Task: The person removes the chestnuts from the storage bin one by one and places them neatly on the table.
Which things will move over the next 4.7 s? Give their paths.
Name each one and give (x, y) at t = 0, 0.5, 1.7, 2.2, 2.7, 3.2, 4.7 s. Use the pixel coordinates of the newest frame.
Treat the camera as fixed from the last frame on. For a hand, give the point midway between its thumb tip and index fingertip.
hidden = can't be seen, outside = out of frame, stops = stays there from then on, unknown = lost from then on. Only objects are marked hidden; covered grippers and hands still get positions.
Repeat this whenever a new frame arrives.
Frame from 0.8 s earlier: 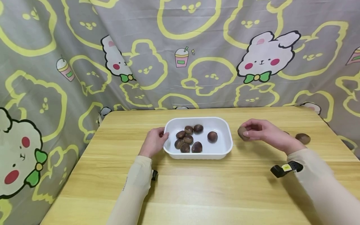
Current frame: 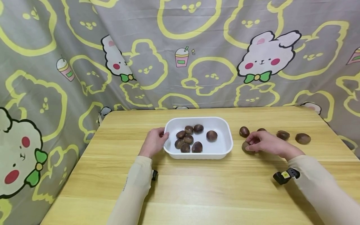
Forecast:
brown chestnut: (212, 136) (212, 136) (212, 136) (212, 136) (212, 136) (207, 137) (217, 129)
right hand: (247, 147) (247, 146) (223, 125) (209, 130) (209, 133) (207, 137) (217, 127)

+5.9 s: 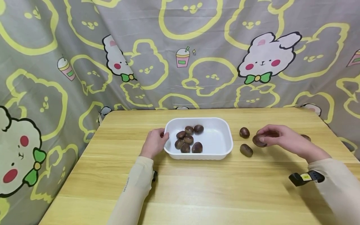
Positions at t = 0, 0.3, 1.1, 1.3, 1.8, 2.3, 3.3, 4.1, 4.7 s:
brown chestnut: (260, 141) (268, 145) (268, 151) stops
right hand: (261, 137) (268, 143) (270, 147) (270, 147) (269, 144) (244, 133) (199, 142) (196, 150) (197, 150)

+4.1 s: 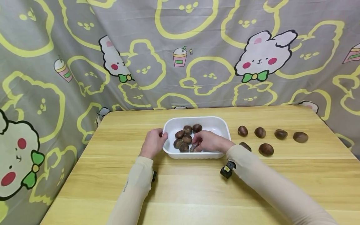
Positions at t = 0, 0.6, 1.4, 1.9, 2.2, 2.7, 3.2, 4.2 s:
brown chestnut: (195, 148) (195, 148) (198, 143) (208, 137) (216, 134) (225, 132) (242, 130) (277, 136)
right hand: (195, 150) (195, 149) (197, 143) (207, 137) (214, 133) (224, 130) (241, 128) (278, 134)

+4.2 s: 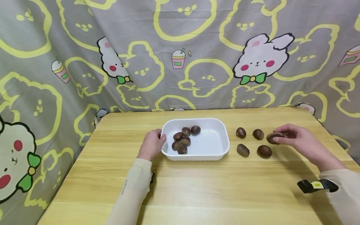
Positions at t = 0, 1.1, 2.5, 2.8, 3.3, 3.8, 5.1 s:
brown chestnut: (275, 138) (283, 151) stops
right hand: (276, 135) (284, 148) (226, 134) (205, 141) (189, 147) (182, 150) (180, 151)

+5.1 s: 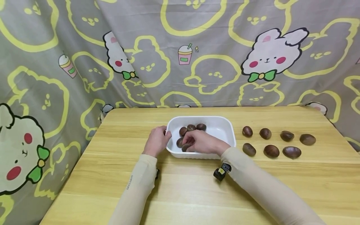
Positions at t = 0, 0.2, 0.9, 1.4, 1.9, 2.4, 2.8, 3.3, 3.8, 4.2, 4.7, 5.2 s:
brown chestnut: (187, 148) (191, 144) (208, 134) (220, 129) (235, 128) (257, 123) (282, 126) (311, 138) (316, 154) stops
right hand: (185, 149) (190, 145) (206, 134) (219, 128) (235, 126) (258, 120) (283, 124) (312, 136) (317, 153) (313, 153) (314, 152) (318, 153)

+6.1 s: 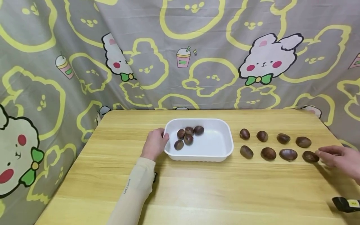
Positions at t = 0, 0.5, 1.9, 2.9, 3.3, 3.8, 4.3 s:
brown chestnut: (188, 139) (188, 139) (188, 139) (188, 140) (188, 141) (191, 140) (200, 135)

